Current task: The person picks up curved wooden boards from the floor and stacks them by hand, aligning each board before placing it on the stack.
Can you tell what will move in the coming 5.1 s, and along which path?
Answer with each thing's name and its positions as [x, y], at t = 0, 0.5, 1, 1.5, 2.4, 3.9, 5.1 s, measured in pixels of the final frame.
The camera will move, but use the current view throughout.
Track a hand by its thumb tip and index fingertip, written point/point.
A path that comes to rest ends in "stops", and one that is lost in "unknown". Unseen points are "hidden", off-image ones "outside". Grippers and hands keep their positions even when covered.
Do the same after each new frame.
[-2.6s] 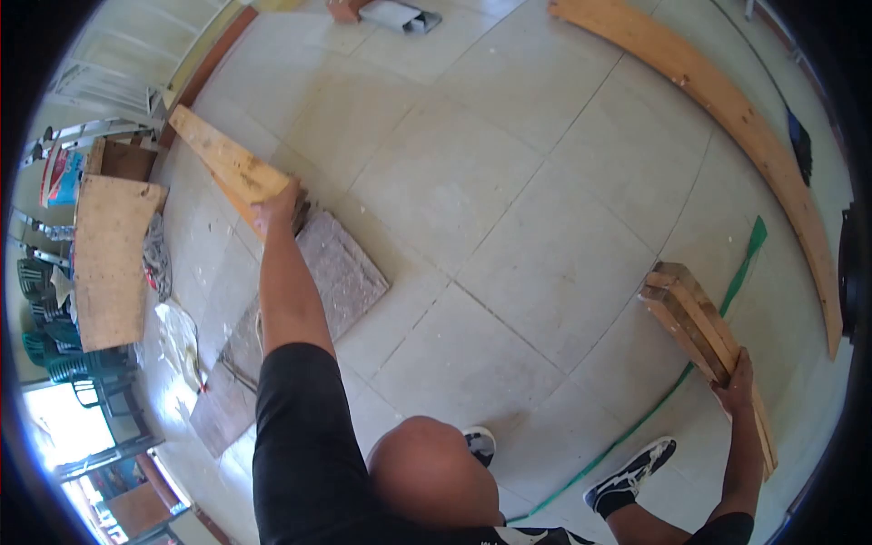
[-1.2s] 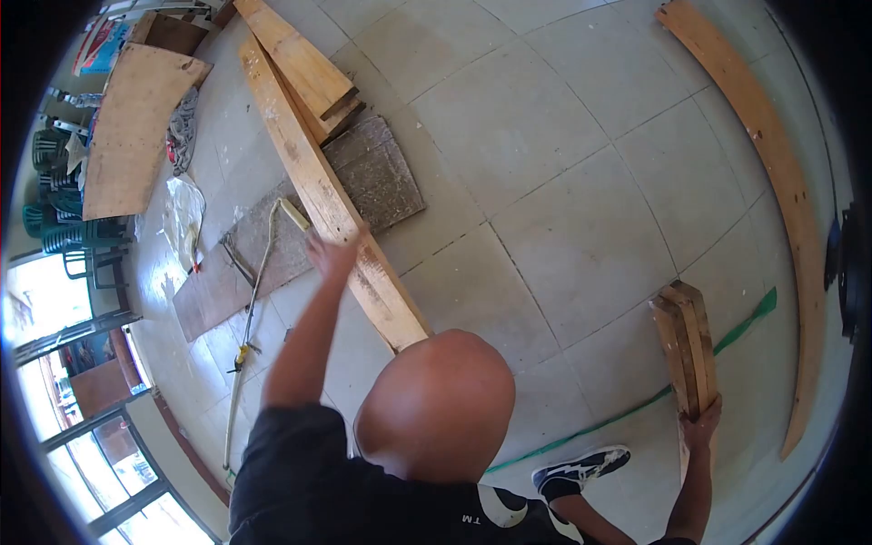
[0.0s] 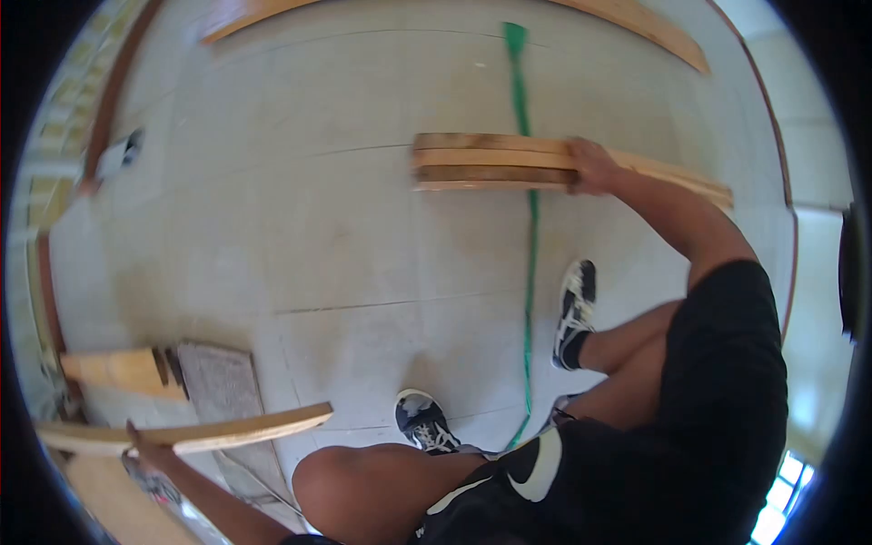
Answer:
curved pale wooden board: [170, 440] [50, 205] [689, 83] [712, 223] [694, 209] [647, 191] [640, 185]
right hand: [574, 192]/[568, 144] [570, 193]/[569, 140] [568, 191]/[570, 141] [568, 163]/[569, 140] [570, 154]/[570, 132] [557, 178]/[554, 160] [574, 180]/[571, 159]

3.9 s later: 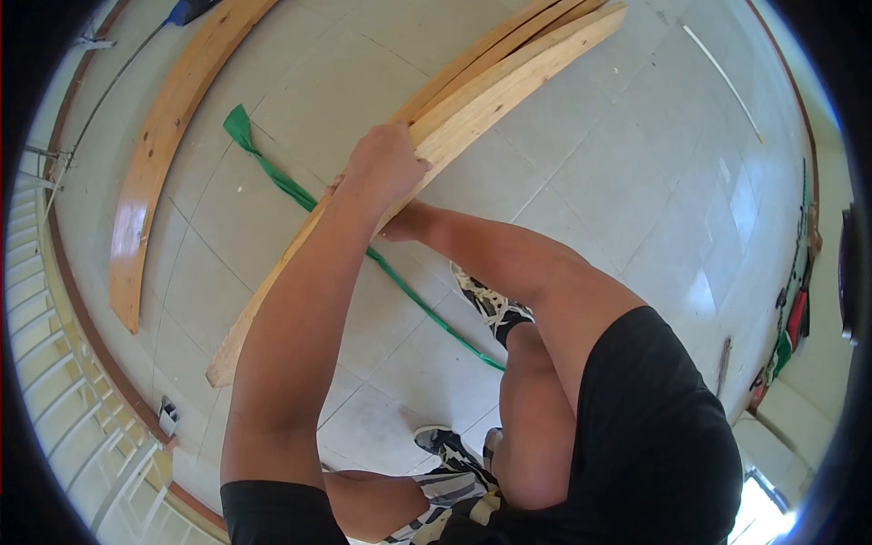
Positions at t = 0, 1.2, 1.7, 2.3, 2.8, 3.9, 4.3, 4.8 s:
curved pale wooden board: [411, 166] [418, 146] [413, 149] [417, 144] [420, 140] [401, 164] [407, 163] [414, 158]
left hand: [424, 166]/[402, 140] [404, 158]/[388, 145] [402, 150]/[389, 144] [402, 148]/[392, 147] [399, 144]/[393, 143] [396, 179]/[375, 163] stops
right hand: [356, 219]/[340, 207] [353, 226]/[337, 208] [360, 226]/[345, 210] [364, 229]/[352, 218] [363, 232]/[349, 220] [375, 226]/[351, 211] [395, 245]/[370, 227] [394, 245]/[370, 229]

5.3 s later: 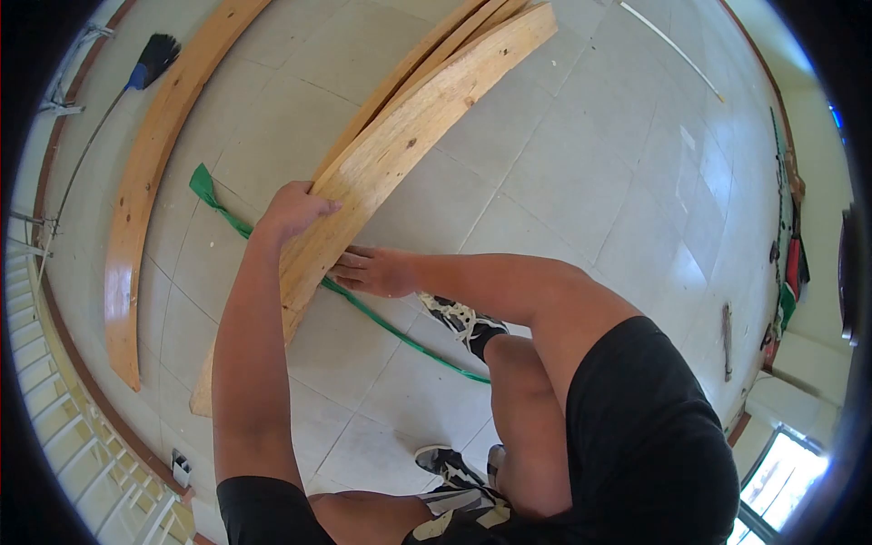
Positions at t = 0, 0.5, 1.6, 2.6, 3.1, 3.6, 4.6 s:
curved pale wooden board: [354, 187] [359, 199] [373, 224] [358, 231] [379, 200] [379, 187] [343, 244]
left hand: [336, 206]/[324, 198] [353, 221]/[329, 212] [369, 244]/[348, 230] [318, 235]/[285, 220] [324, 239]/[286, 221] [337, 273]/[284, 219] [233, 407]/[239, 388]
right hand: [363, 285]/[336, 277] [373, 211]/[339, 186] [402, 211]/[384, 192] [400, 196]/[367, 194] [416, 168]/[385, 163] [410, 156]/[365, 138] [371, 212]/[303, 192]

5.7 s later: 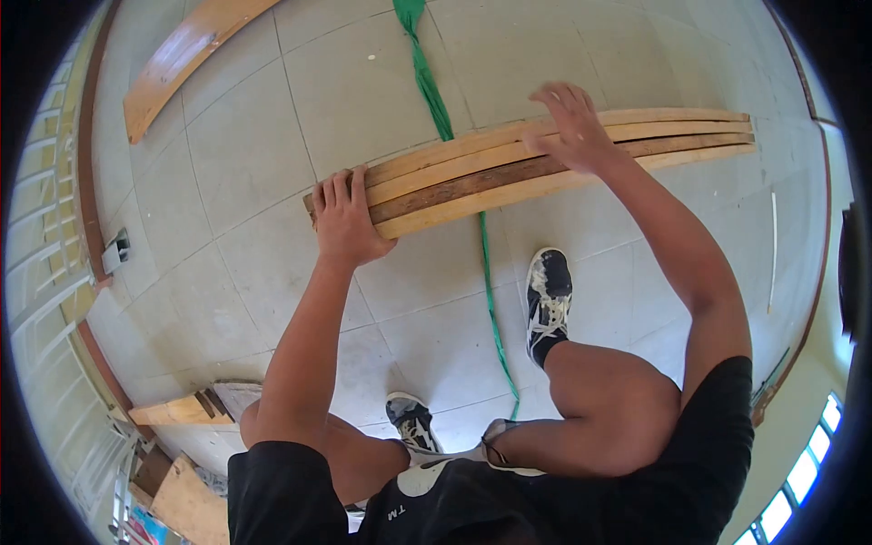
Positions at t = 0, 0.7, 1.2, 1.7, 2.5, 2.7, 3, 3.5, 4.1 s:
curved pale wooden board: [531, 188] [538, 207] [536, 181] [567, 165] [580, 161] [562, 150] [553, 146] [560, 138] [566, 141]
left hand: [391, 228]/[365, 165] [384, 227]/[359, 167] [384, 232]/[359, 170] [387, 235]/[361, 171] [376, 240]/[354, 182] [384, 242]/[356, 181] [374, 247]/[340, 177] [190, 379]/[192, 405] [218, 393]/[212, 415]
right hand: [530, 140]/[533, 91] [425, 61]/[437, 62] [477, 277]/[501, 283] [493, 219]/[501, 149] [410, 181]/[409, 131] [421, 181]/[425, 130] [412, 224]/[380, 166] [410, 224]/[371, 169] [410, 225]/[366, 171]

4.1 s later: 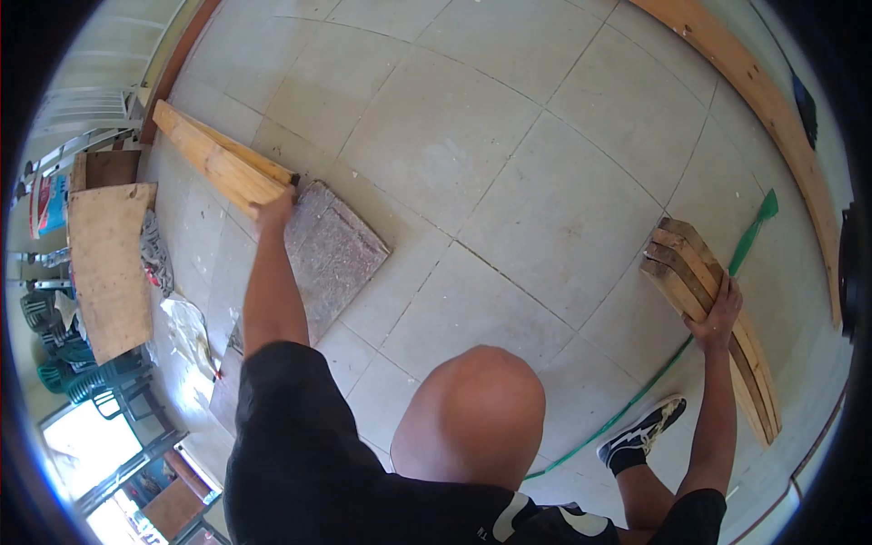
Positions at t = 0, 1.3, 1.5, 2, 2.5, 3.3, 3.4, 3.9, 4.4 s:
curved wooden board with large knot: [221, 163] [351, 265] [354, 263] [355, 280] [378, 299] [560, 342] [587, 348] [672, 402] [729, 415]
left hand: [290, 191]/[251, 199] [333, 283]/[329, 221] [297, 249]/[313, 206] [302, 272]/[304, 250] [282, 269]/[291, 258] [458, 319]/[469, 306] [487, 329]/[500, 317] [630, 400]/[646, 389] [699, 408]/[713, 403]

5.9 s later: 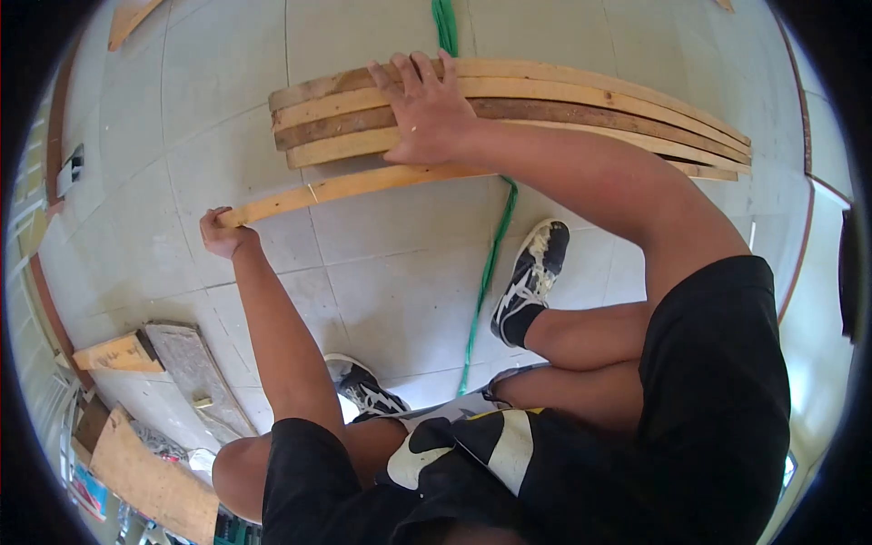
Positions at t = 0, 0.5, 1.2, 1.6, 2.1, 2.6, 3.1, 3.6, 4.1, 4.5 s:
curved wooden board with large knot: [456, 170] [437, 172] [505, 158] [546, 149] [498, 157] [527, 153] [503, 152] [497, 152] stops
left hand: [210, 213]/[217, 210] [203, 222]/[208, 218] [252, 189]/[259, 189] [280, 163]/[278, 154] [286, 168]/[291, 148] [298, 145]/[311, 143] [291, 154]/[308, 152] [285, 154]/[300, 154] [315, 160]/[303, 155] [309, 158]/[303, 154]

